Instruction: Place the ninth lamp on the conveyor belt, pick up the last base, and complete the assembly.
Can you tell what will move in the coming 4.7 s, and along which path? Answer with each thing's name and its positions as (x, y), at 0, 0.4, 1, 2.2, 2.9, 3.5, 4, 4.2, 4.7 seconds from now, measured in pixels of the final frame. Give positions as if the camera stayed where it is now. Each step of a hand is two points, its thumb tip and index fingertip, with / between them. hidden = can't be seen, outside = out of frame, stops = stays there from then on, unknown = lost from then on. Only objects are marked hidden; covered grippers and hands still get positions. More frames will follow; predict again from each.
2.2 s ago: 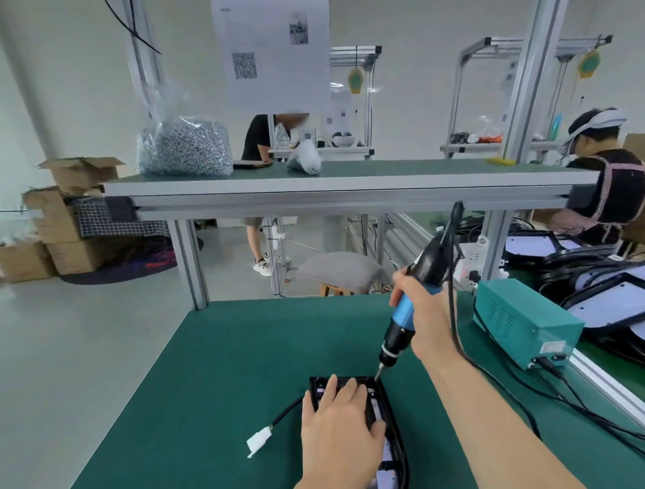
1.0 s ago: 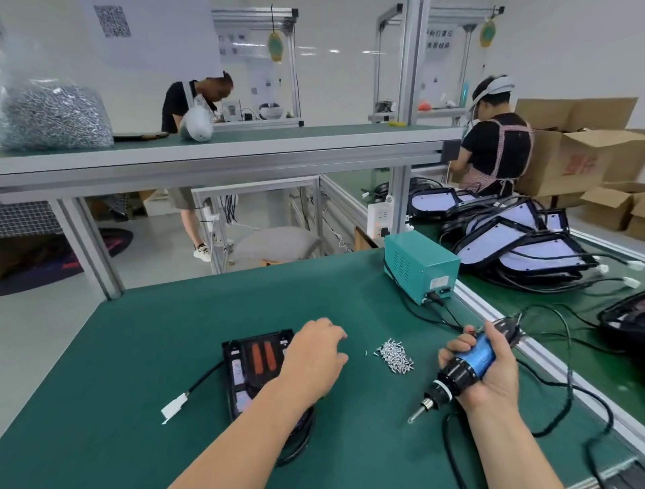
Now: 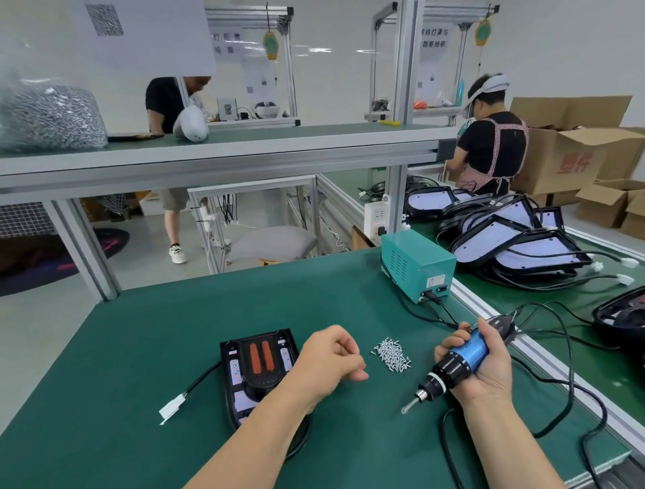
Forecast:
blue and black electric screwdriver: (469, 354) (448, 335) (427, 333) (376, 301) (326, 297) (317, 304) stops
small silver screw: hidden (346, 387) (327, 397) (296, 379) (292, 383) hidden hidden hidden hidden
left hand: (355, 361)/(352, 354) (341, 400)/(342, 378) (323, 407)/(327, 384) (245, 369)/(222, 352) (276, 366)/(238, 372) (286, 374)/(227, 345) (288, 387)/(225, 336) (289, 402)/(230, 338) (288, 402)/(234, 338)
right hand: (475, 317)/(467, 326) (454, 292)/(455, 306) (431, 289)/(430, 302) (373, 263)/(379, 272) (306, 269)/(319, 274) (297, 278)/(307, 284) (297, 280)/(309, 284) (295, 280)/(310, 283) (292, 281)/(306, 288)

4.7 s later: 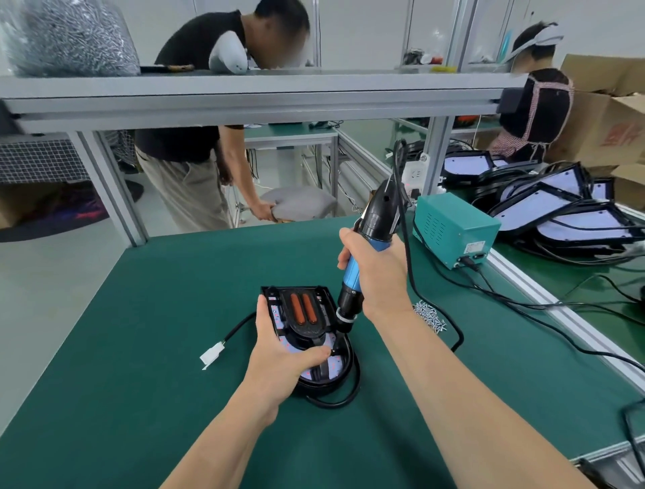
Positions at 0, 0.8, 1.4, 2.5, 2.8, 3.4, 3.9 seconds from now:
blue and black electric screwdriver: (363, 260) (360, 266) (462, 247) (515, 315) (513, 315) (515, 316) (496, 293)
black lamp with orange strips and cable: (307, 335) (308, 336) (324, 345) stops
left hand: (331, 352)/(273, 288) (333, 357)/(276, 289) (345, 373)/(296, 294) (401, 305)/(404, 306) (394, 303)/(404, 298) (400, 310)/(406, 305) (359, 328)/(367, 329)
right hand: (342, 233)/(355, 241) (338, 247)/(346, 249) (453, 205)/(461, 213) (522, 280)/(513, 288) (523, 282)/(513, 290) (524, 282)/(515, 290) (504, 250)/(501, 265)

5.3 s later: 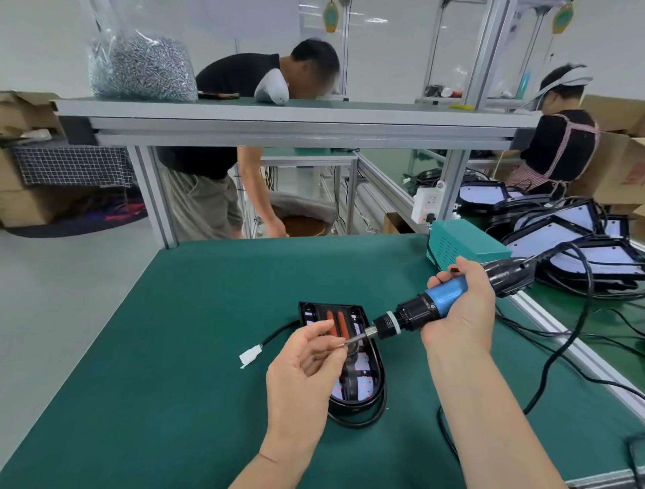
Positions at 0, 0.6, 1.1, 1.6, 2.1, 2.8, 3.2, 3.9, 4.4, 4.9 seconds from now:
blue and black electric screwdriver: (447, 294) (412, 279) (372, 275) (360, 273) (345, 275) (338, 279) (421, 259) (509, 340) stops
small silver screw: (345, 344) (334, 355) (326, 359) hidden hidden hidden hidden hidden hidden hidden
left hand: (341, 352)/(336, 327) (313, 308)/(303, 338) (334, 319)/(312, 339) (333, 318)/(316, 338) (329, 328)/(313, 341) (325, 331)/(310, 342) (335, 323)/(322, 336) (364, 295)/(360, 289) (416, 320)/(418, 318) (405, 328)/(413, 331)
right hand: (449, 258)/(451, 268) (405, 242)/(413, 250) (357, 244)/(366, 252) (342, 244)/(353, 248) (321, 249)/(331, 261) (312, 263)/(320, 269) (410, 219)/(413, 224) (515, 306)/(510, 316) stops

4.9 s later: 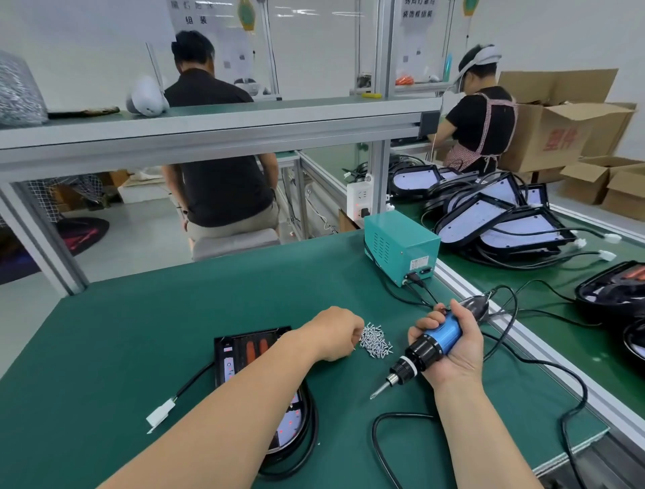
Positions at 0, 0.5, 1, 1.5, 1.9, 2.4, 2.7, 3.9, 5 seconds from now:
blue and black electric screwdriver: (443, 335) (444, 338) (382, 304) (325, 313) (310, 316) (322, 320) (323, 317) (230, 257) (198, 276)
small silver screw: hidden hidden (258, 387) (230, 405) (224, 409) (225, 399) (230, 387) (226, 344) hidden
left hand: (341, 339)/(349, 342) (317, 349)/(328, 348) (258, 393)/(252, 394) (231, 416)/(225, 414) (223, 416)/(222, 414) (227, 404)/(224, 408) (229, 392)/(230, 393) (247, 362)/(230, 373) (247, 362)/(233, 373)
right hand: (446, 298)/(441, 309) (448, 299)/(445, 310) (404, 239)/(401, 257) (358, 242)/(354, 258) (344, 244)/(342, 260) (352, 259)/(353, 269) (354, 257)/(357, 268) (240, 229)/(252, 232) (212, 250)/(222, 262)

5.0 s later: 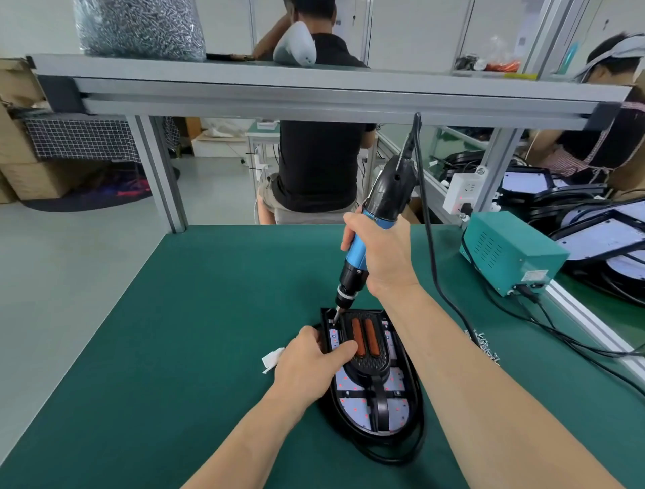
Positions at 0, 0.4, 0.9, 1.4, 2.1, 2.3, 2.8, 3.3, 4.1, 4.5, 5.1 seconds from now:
blue and black electric screwdriver: (365, 245) (390, 249) (506, 259) (581, 351) (564, 351) (557, 349) (562, 350) stops
black lamp with orange strips and cable: (370, 368) (372, 370) (369, 368) (368, 367) (365, 366) (366, 367) (366, 367) (366, 367) (361, 358) (371, 348) (376, 347)
left hand: (356, 339)/(330, 345) (358, 341)/(333, 347) (357, 340)/(335, 343) (359, 340)/(337, 342) (352, 337)/(333, 344) (352, 334)/(323, 342) (319, 305)/(300, 336) (330, 310)/(308, 344) (331, 322)/(342, 346) (336, 313)/(359, 318) (314, 316)/(341, 332)
right hand: (346, 219)/(358, 234) (375, 218)/(381, 232) (498, 209)/(500, 221) (564, 306)/(567, 327) (549, 323)/(574, 342) (543, 321)/(559, 350) (511, 336)/(544, 325) (423, 342)/(431, 336) (383, 347)/(370, 343) (383, 335)/(358, 333) (386, 335)/(359, 334)

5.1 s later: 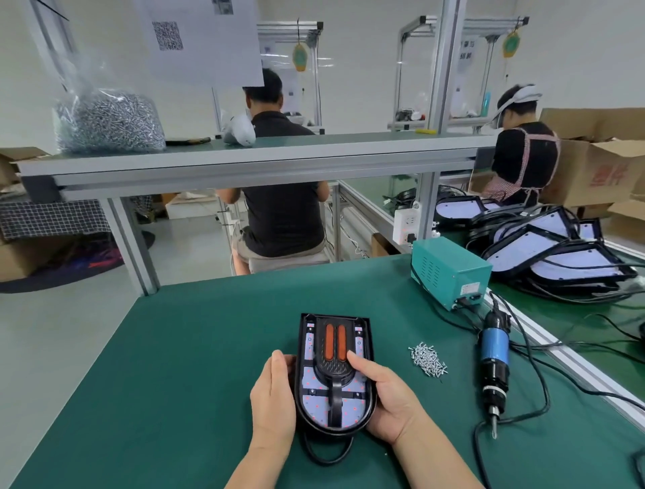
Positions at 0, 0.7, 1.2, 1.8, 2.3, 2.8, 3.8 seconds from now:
black lamp with orange strips and cable: (335, 371) (376, 349) (466, 331) hidden hidden hidden hidden
right hand: (339, 357)/(318, 361) (387, 340)/(368, 332) (484, 323)/(462, 310) unknown

